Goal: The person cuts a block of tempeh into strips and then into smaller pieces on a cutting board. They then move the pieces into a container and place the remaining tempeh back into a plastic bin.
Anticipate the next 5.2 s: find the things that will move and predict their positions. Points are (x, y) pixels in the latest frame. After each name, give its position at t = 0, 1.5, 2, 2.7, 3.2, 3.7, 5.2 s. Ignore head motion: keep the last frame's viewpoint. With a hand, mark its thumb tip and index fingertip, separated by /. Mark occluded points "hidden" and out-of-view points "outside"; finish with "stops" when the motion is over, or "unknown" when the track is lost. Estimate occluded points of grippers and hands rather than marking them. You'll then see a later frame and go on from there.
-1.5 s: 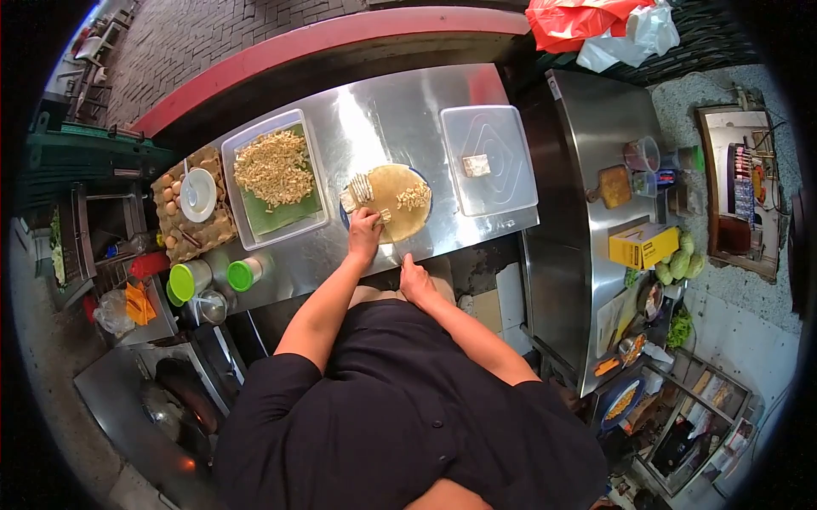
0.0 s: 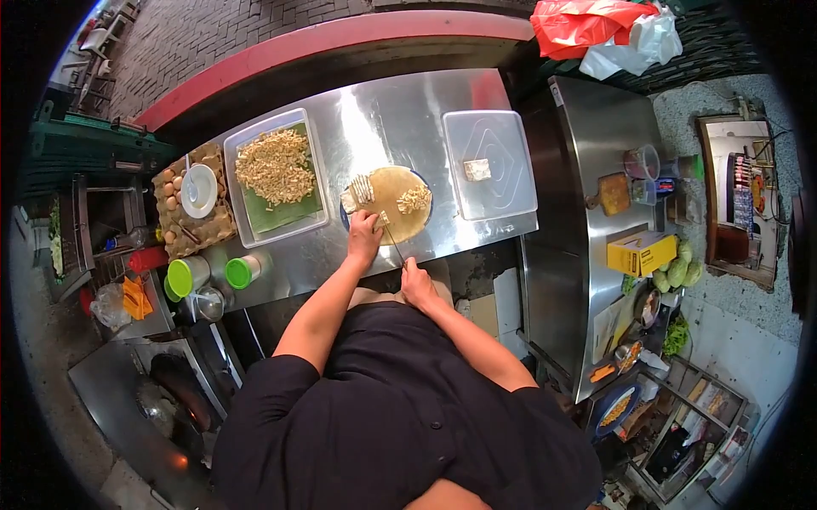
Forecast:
kitchen knife with wooden handle: (397, 249) (402, 245) (396, 248) (412, 248) (434, 241) (448, 203) (445, 190)
left hand: (380, 229)/(378, 216) (383, 230)/(379, 214) (381, 228)/(379, 216) (381, 227)/(378, 217) (392, 217)/(387, 207) (376, 225)/(363, 217) (351, 207)/(351, 193)
right hand: (404, 269)/(408, 267) (410, 268)/(415, 267) (403, 271)/(409, 270) (411, 269)/(417, 267) (434, 253)/(439, 250) (456, 232)/(464, 219) (353, 193)/(369, 173)

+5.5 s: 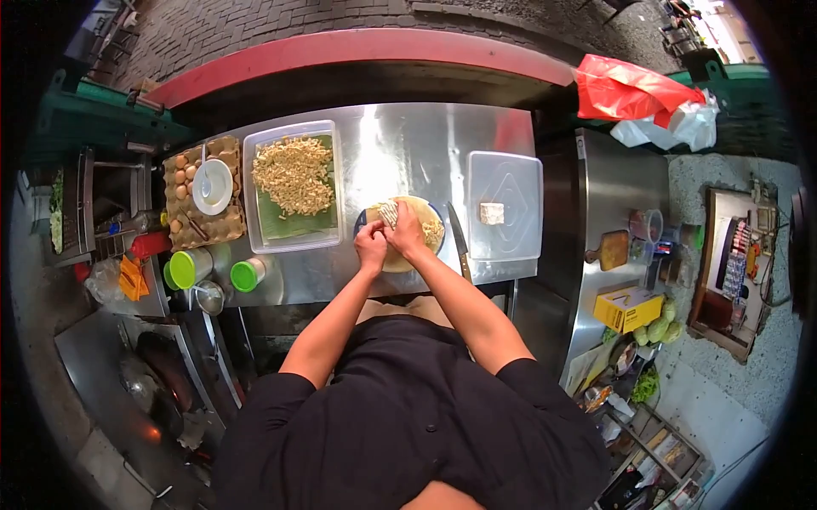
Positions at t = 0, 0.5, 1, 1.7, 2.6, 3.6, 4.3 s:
round blue and tan cutting board: (401, 233) (401, 233) (401, 233) (400, 234) (402, 239) (277, 221) (271, 225)
small pile of diced tempeh: (433, 233) (433, 233) (433, 233) (418, 235) (424, 236) (284, 196) (278, 202)
stack of tempeh slices: (388, 214) (496, 226) (511, 214) stops
left hand: (376, 232)/(382, 222) (485, 234)/(486, 228) (487, 236)/(488, 229) (362, 252)/(348, 246) (365, 247)/(364, 242) (272, 260)/(267, 258) (270, 262)/(267, 261)
right hand: (386, 224)/(399, 201) (490, 233)/(508, 217) (508, 222)/(524, 211) (449, 251)/(451, 237) (441, 238)/(447, 228) (317, 183)/(304, 177) (355, 190)/(354, 185)

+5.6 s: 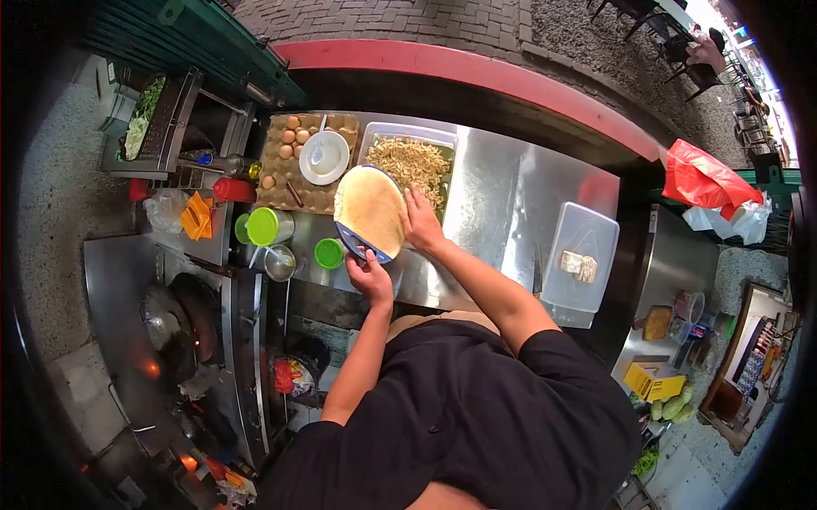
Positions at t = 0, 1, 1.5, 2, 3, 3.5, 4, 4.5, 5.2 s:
round blue and tan cutting board: (370, 214) (442, 237) (495, 282) (493, 275) stops
left hand: (369, 251)/(361, 247) (397, 255)/(389, 244) (462, 284)/(457, 273) (463, 273)/(450, 263) (435, 325)/(434, 315) (460, 326)/(464, 320) (551, 303)/(556, 294) (576, 303)/(582, 288) (571, 291)/(572, 282)
right hand: (400, 215)/(406, 191) (488, 235)/(494, 224) (520, 293)/(528, 287) (516, 289)/(528, 281) (520, 332)/(516, 325) (526, 333)/(519, 330) (582, 294)/(582, 290) (590, 280)/(595, 277) (591, 281)/(592, 277)

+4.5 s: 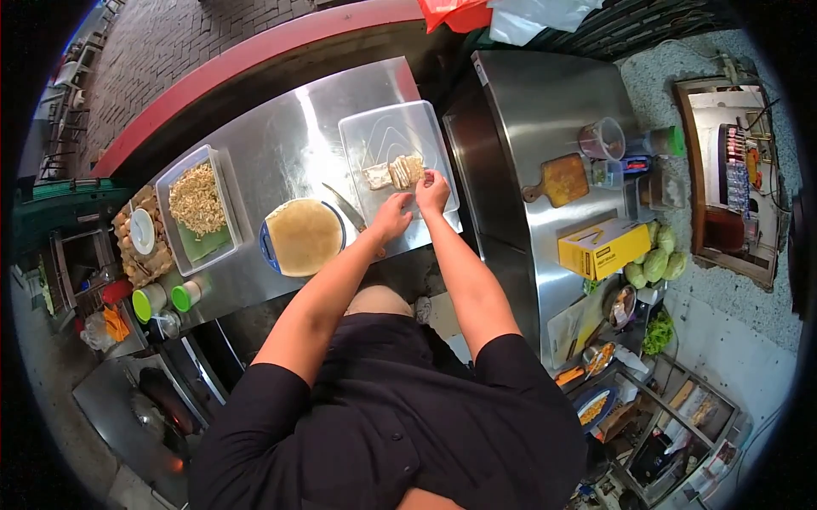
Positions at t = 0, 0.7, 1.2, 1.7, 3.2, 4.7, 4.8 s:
kitchen knife with wooden handle: (352, 214) (352, 214) (352, 214) (359, 219) (332, 265) (336, 275) (338, 275)
single slab of tempeh: (417, 167) (412, 172) (332, 230) (304, 243) (308, 234) stops
left hand: (410, 214)/(411, 195) (396, 205)/(396, 194) (335, 238)/(334, 231) (303, 250)/(297, 241) (308, 260)/(310, 234) (307, 266)/(311, 235) (307, 267)/(311, 235)
right hand: (421, 179)/(427, 172) (415, 180)/(416, 176) (343, 236)/(341, 232) (366, 252)/(372, 238) (330, 285)/(334, 280) (339, 300)/(346, 299) (342, 302)/(349, 301)

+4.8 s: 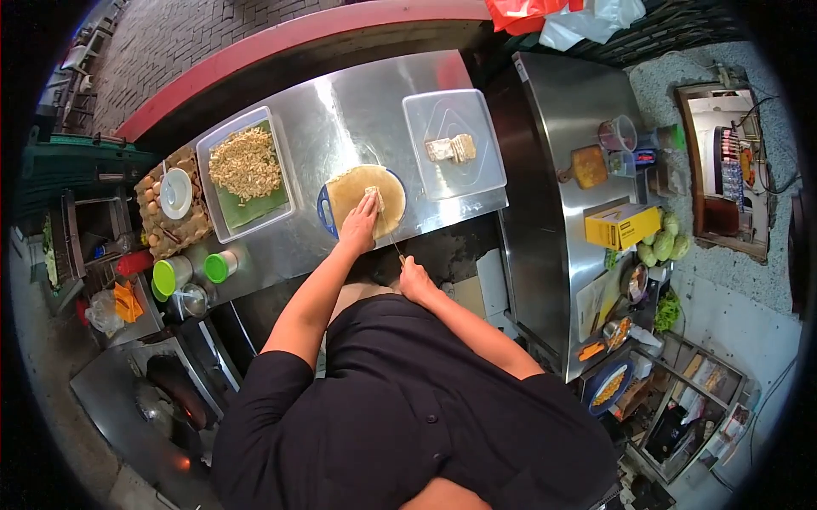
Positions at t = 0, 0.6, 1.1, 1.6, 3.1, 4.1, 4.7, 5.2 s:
kitchen knife with wooden handle: (394, 244) (394, 231) (386, 228) (384, 227) (392, 237) (382, 228) (382, 231) (387, 240)
right hand: (403, 266)/(409, 266) (405, 264)/(410, 263) (391, 252)/(396, 251) (388, 250)/(394, 249) (403, 269)/(410, 270) (386, 252)/(391, 250) (388, 255)/(394, 252) (396, 268)/(402, 264)

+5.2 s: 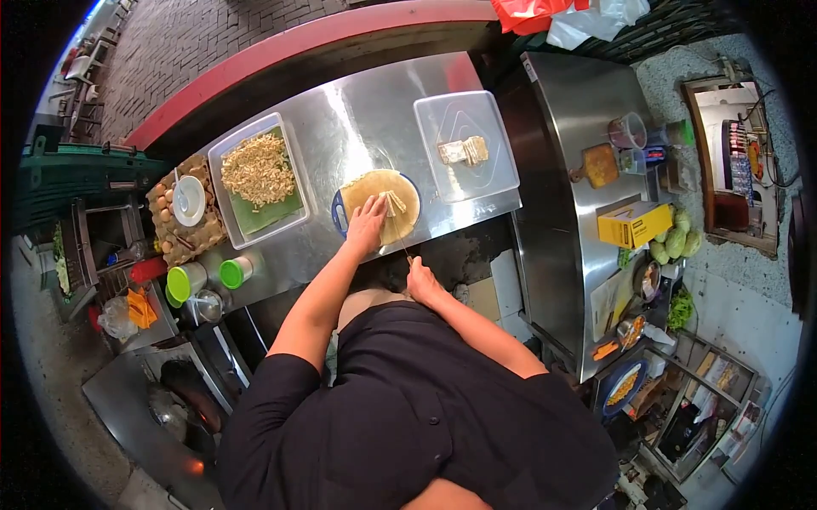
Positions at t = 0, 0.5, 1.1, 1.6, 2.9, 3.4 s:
right hand: (411, 271)/(418, 267) (417, 270)/(423, 268) (399, 257)/(405, 256) (401, 258)/(407, 256) (409, 265)/(416, 263) (401, 259)/(407, 256)

